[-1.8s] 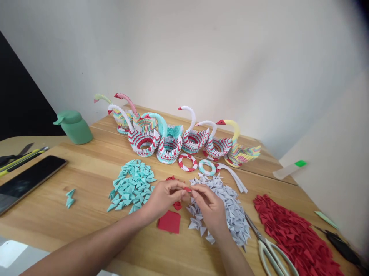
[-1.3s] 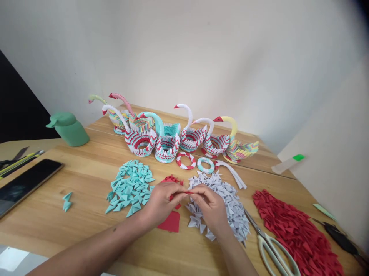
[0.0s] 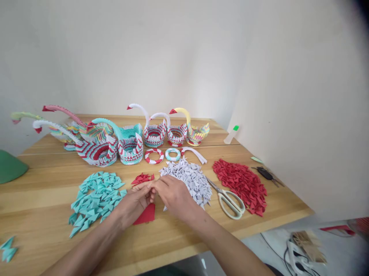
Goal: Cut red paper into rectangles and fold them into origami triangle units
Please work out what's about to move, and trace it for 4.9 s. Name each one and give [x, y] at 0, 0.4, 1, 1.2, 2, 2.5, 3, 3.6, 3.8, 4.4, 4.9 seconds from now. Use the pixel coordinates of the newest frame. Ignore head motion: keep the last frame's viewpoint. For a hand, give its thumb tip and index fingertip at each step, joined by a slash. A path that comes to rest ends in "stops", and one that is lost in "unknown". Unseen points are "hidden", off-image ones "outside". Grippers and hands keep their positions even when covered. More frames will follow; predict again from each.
white-handled scissors: [225, 196] [225, 196] [222, 194] [223, 193] [184, 211] [183, 208] [180, 209] [180, 208] [179, 209] [171, 207] [175, 208]
folded red paper unit: [155, 185] [159, 189] [156, 183] [154, 183] [153, 185] [150, 180] [149, 182] [150, 182] [150, 181] [149, 180] [147, 179]
left hand: [154, 186]/[155, 190] [154, 185]/[159, 185] [153, 182]/[157, 182] [152, 181]/[157, 182] [151, 182]/[159, 183] [147, 177]/[153, 178] [147, 179]/[154, 179] [149, 179]/[155, 180] [148, 179]/[154, 181] [148, 178]/[155, 181] [145, 175]/[150, 177]
right hand: [156, 189]/[153, 192] [166, 194]/[161, 195] [226, 198]/[224, 192] [221, 198]/[221, 189] [188, 215]/[182, 205] [184, 212]/[179, 203] [181, 211]/[176, 204] [182, 212]/[177, 203] [182, 213]/[177, 203] [173, 209]/[168, 199] [177, 211]/[171, 203]

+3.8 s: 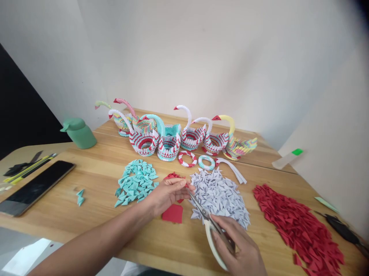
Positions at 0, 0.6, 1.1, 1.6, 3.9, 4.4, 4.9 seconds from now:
white-handled scissors: [212, 225] [205, 220] [208, 223] [205, 220] [264, 226] stops
left hand: [188, 182]/[192, 186] [187, 181]/[191, 186] [184, 177]/[187, 181] [185, 180]/[189, 183] [173, 169]/[177, 167] [176, 171]/[180, 168] [187, 191]/[189, 179]
right hand: [216, 232]/[211, 219] [208, 224]/[203, 211] [212, 228]/[206, 216] [210, 224]/[205, 212] [192, 261]/[190, 267] [178, 217]/[173, 215] [174, 223]/[172, 223]

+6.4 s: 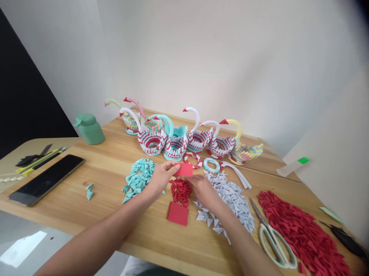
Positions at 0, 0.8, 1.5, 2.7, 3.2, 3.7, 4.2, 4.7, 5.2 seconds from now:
red paper rectangle: [184, 170] [197, 180] [195, 184] [195, 187] [198, 184] [198, 183] [197, 182] stops
left hand: [182, 165]/[181, 168] [195, 184]/[197, 183] [195, 189]/[197, 188] [200, 189]/[196, 194] [200, 187]/[194, 191] [197, 184]/[191, 188] [196, 182]/[192, 190] [192, 179]/[192, 188] [183, 169]/[190, 177]
right hand: [195, 183]/[185, 183] [204, 184]/[203, 186] [203, 186]/[200, 185] [202, 186]/[202, 191] [198, 186]/[198, 193] [201, 186]/[202, 195] [198, 188]/[201, 198] stops

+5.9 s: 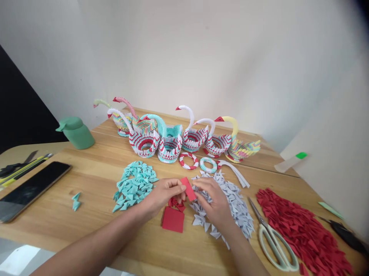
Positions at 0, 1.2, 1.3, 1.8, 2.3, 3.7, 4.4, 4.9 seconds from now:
red paper rectangle: [189, 189] [192, 193] [193, 192] [192, 191] [192, 191] [192, 197] [193, 197] [191, 191]
left hand: [189, 186]/[185, 196] [189, 194]/[182, 205] [188, 195]/[183, 205] [190, 192]/[189, 195] [193, 194]/[190, 196] [192, 199]/[187, 206] [193, 200]/[190, 207] [191, 187]/[190, 194]
right hand: [197, 191]/[192, 185] [193, 191]/[192, 181] [193, 192]/[190, 183] [195, 191]/[192, 189] [196, 191]/[194, 189] [196, 191]/[195, 196] [195, 190]/[196, 201] [196, 189]/[193, 195]

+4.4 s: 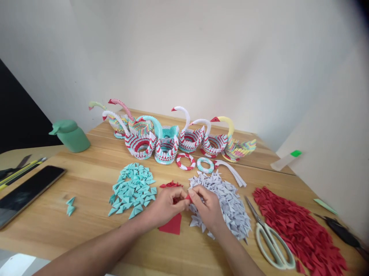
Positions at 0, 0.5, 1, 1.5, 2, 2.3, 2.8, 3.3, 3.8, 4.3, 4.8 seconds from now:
red paper rectangle: [189, 198] [187, 192] [186, 186] [183, 183] [181, 186] [183, 186] [184, 188] [182, 185] [184, 190] [182, 193] [182, 193]
left hand: [188, 201]/[186, 208] [186, 188]/[185, 195] [183, 185]/[182, 185] [183, 183]/[182, 177] [182, 184]/[180, 194] [183, 188]/[184, 196] [185, 190]/[185, 200] [185, 189]/[181, 194] stops
right hand: [191, 191]/[192, 202] [191, 190]/[189, 196] [193, 191]/[187, 185] [193, 192]/[183, 189] [192, 191]/[183, 190] [191, 189]/[189, 191] [190, 187]/[192, 193] [187, 191]/[186, 179] [190, 189]/[188, 191] [191, 192]/[184, 192] [193, 194]/[181, 193]

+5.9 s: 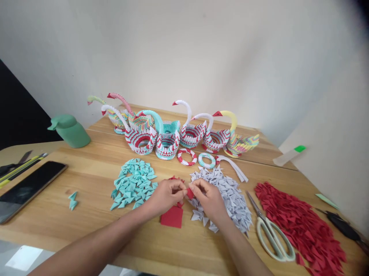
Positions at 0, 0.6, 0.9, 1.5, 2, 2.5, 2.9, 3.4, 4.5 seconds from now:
red paper rectangle: [190, 193] [189, 181] [188, 182] [191, 188] [190, 189] [192, 186] [189, 183] stops
left hand: [187, 192]/[185, 197] [189, 184]/[185, 193] [187, 184]/[184, 191] [188, 189]/[185, 198] [189, 190]/[185, 197] [190, 191]/[186, 198] [188, 184]/[185, 191] [186, 184]/[184, 193] [190, 187]/[186, 194]
right hand: [191, 185]/[193, 193] [191, 185]/[191, 189] [191, 185]/[190, 190] [193, 184]/[195, 193] [192, 184]/[194, 191] [189, 187]/[190, 190] [197, 180]/[193, 186] [192, 185]/[192, 189] [192, 184]/[193, 189]

